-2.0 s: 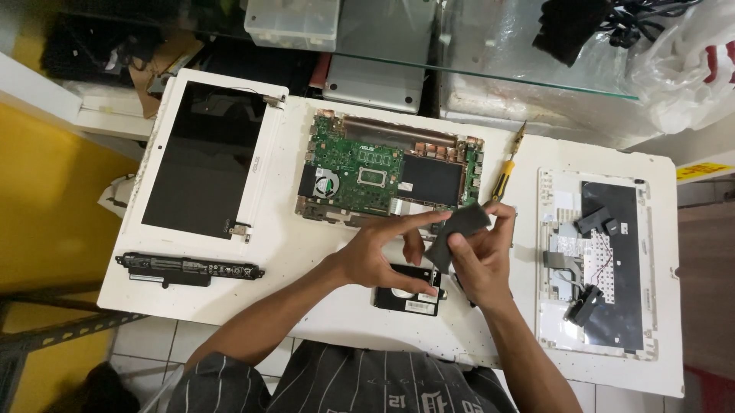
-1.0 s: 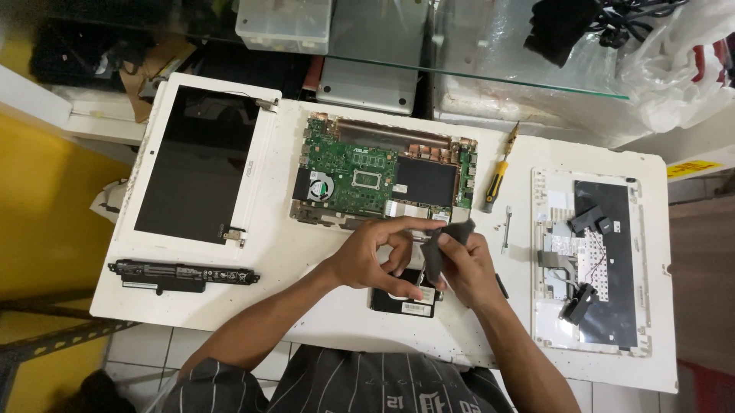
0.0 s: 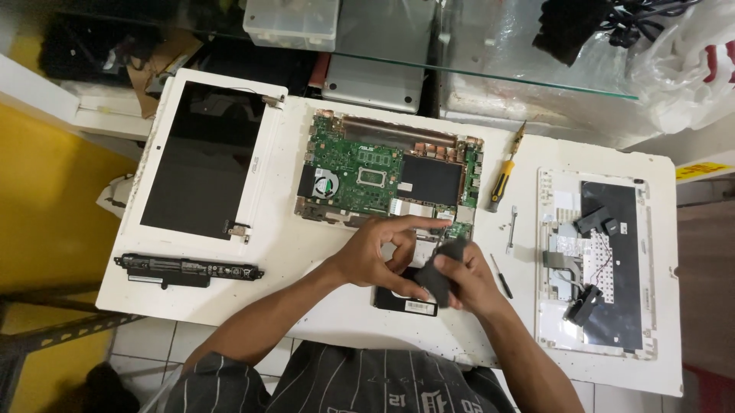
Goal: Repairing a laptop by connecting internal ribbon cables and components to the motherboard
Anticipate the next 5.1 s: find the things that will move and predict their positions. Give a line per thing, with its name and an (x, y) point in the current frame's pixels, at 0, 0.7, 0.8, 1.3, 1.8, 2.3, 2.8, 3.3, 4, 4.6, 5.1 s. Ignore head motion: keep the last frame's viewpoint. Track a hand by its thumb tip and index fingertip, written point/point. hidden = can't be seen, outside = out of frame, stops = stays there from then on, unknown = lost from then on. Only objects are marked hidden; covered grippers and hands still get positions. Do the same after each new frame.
dark gray sandpaper piece: (440, 271) (440, 284) (442, 272) (444, 270) (441, 287) (444, 281) (440, 288) (441, 280) (440, 283) (441, 280) (442, 289)
right hand: (434, 257)/(440, 290) (427, 276)/(443, 308) (432, 261)/(444, 299) (438, 259)/(452, 295) (429, 281)/(449, 315) (429, 273)/(450, 308) (426, 286)/(450, 317) (428, 272)/(447, 305) (426, 275)/(445, 307) (430, 272)/(446, 302) (426, 286)/(445, 314)

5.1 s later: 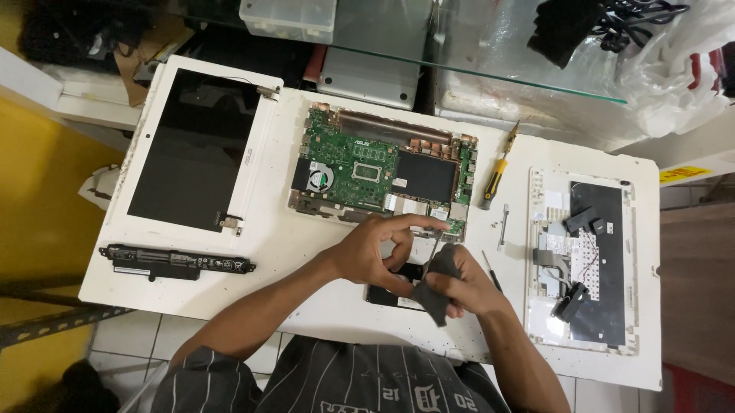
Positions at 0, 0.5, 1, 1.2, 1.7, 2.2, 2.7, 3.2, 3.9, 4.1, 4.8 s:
dark gray sandpaper piece: (436, 282) (437, 280) (441, 260) (436, 272) (442, 244) (446, 243) (445, 241) (444, 243) (447, 238) stops
thin metal bracket: (430, 257) (431, 257) (423, 271) (431, 251) (424, 267) (428, 265) (426, 262) stops
right hand: (421, 279)/(440, 308) (422, 277)/(441, 307) (436, 251)/(447, 283) (425, 265)/(437, 293) (437, 234)/(436, 267) (441, 232)/(437, 267) (442, 228)/(443, 262) (440, 230)/(438, 272) (442, 226)/(437, 271) stops

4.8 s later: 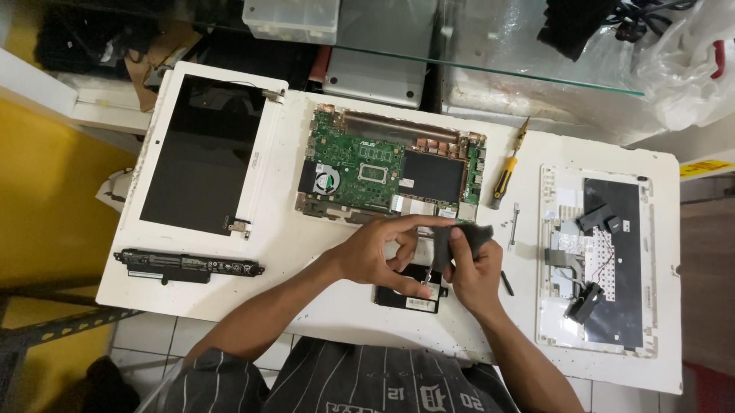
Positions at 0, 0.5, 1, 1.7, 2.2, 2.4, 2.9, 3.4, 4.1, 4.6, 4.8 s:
dark gray sandpaper piece: (457, 242) (450, 255) (444, 267) (439, 270) (437, 276) (442, 276) (440, 275) (440, 277) (438, 271) (443, 258) (440, 278)
thin metal bracket: (433, 265) (437, 245) (435, 254) stops
right hand: (454, 228)/(443, 274) (444, 239)/(443, 284) (436, 252)/(443, 294) (429, 261)/(439, 297) (420, 273)/(437, 307) (428, 270)/(440, 305) (422, 266)/(437, 306) (420, 270)/(436, 310) (419, 270)/(428, 288) (429, 256)/(430, 265) (421, 282)/(425, 287)

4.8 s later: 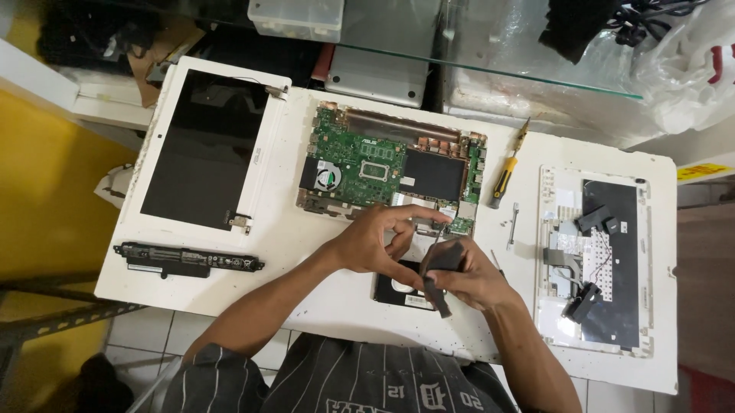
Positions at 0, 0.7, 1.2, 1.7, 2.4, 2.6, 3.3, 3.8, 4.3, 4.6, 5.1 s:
dark gray sandpaper piece: (440, 273) (448, 246) (445, 251) (453, 249) (451, 255) (450, 255) (444, 257) (437, 280) stops
thin metal bracket: (431, 251) (426, 259) (423, 263) (423, 265) (425, 265) (424, 266) (421, 264) (432, 266) stops
left hand: (418, 291)/(440, 223) (414, 295)/(441, 228) (410, 295)/(441, 228) (407, 300)/(443, 234) (405, 299)/(443, 238) (406, 298)/(444, 237) (405, 294)/(442, 231) (414, 305)/(448, 241) (412, 302)/(445, 239) (416, 304)/(446, 240) (412, 308)/(446, 243)
right hand: (421, 277)/(424, 282) (436, 246)/(426, 235) (434, 254)/(426, 238) (443, 247)/(440, 248) (440, 252)/(439, 258) (440, 251)/(442, 259) (431, 256)/(434, 264) (420, 289)/(431, 291) (418, 283)/(428, 288) (419, 291)/(429, 293) (422, 292)/(428, 288)

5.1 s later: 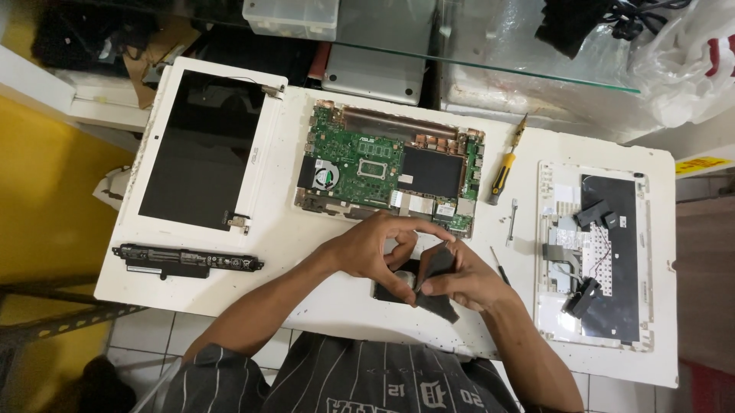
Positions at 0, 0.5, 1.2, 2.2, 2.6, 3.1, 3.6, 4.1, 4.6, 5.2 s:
dark gray sandpaper piece: (435, 282) (434, 287) (437, 285) (448, 266) (453, 263) (449, 263) (438, 271) (431, 273) (430, 282) (435, 273)
right hand: (421, 291)/(427, 286) (416, 298)/(419, 293) (423, 293)/(427, 288) (433, 265)/(441, 267) (437, 261)/(443, 262) (435, 257)/(438, 259) (421, 276)/(430, 278) (415, 278)/(419, 275) (416, 290)/(419, 285) (417, 280)/(426, 279)

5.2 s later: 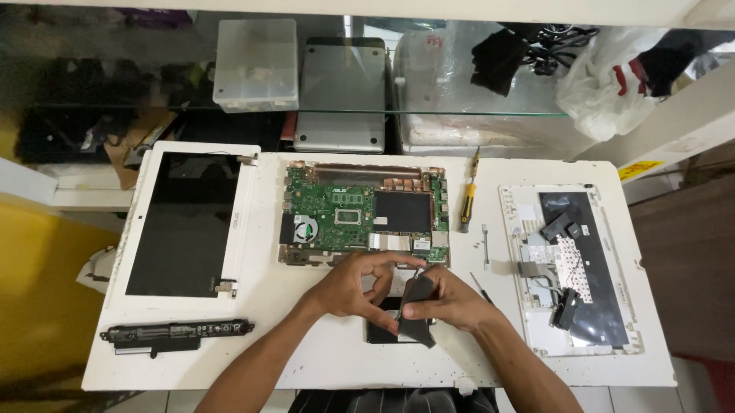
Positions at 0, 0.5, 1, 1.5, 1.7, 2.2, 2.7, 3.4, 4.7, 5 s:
dark gray sandpaper piece: (417, 307) (413, 309) (419, 315) (419, 306) (420, 315) (419, 312) (422, 308) (423, 307) (430, 258) (435, 243)
thin metal bracket: (408, 294) (404, 290) (409, 295) (405, 294) (402, 303) (406, 293) (411, 293) (411, 292) (405, 280) (393, 259)
left hand: (395, 335)/(418, 267) (394, 329)/(412, 260) (397, 338)/(420, 269) (394, 335)/(411, 267) (392, 340)/(411, 269) (397, 335)/(417, 263) (397, 338)/(417, 266) (402, 335)/(417, 263) (401, 322)/(413, 251) (390, 294)/(400, 230)
right hand: (401, 316)/(410, 314) (392, 318)/(408, 329) (397, 320)/(413, 325) (402, 309)/(413, 317) (399, 320)/(408, 325) (399, 325)/(410, 329) (404, 316)/(416, 316) (405, 316)/(420, 318) (418, 256)/(419, 257) (433, 243)/(430, 236)

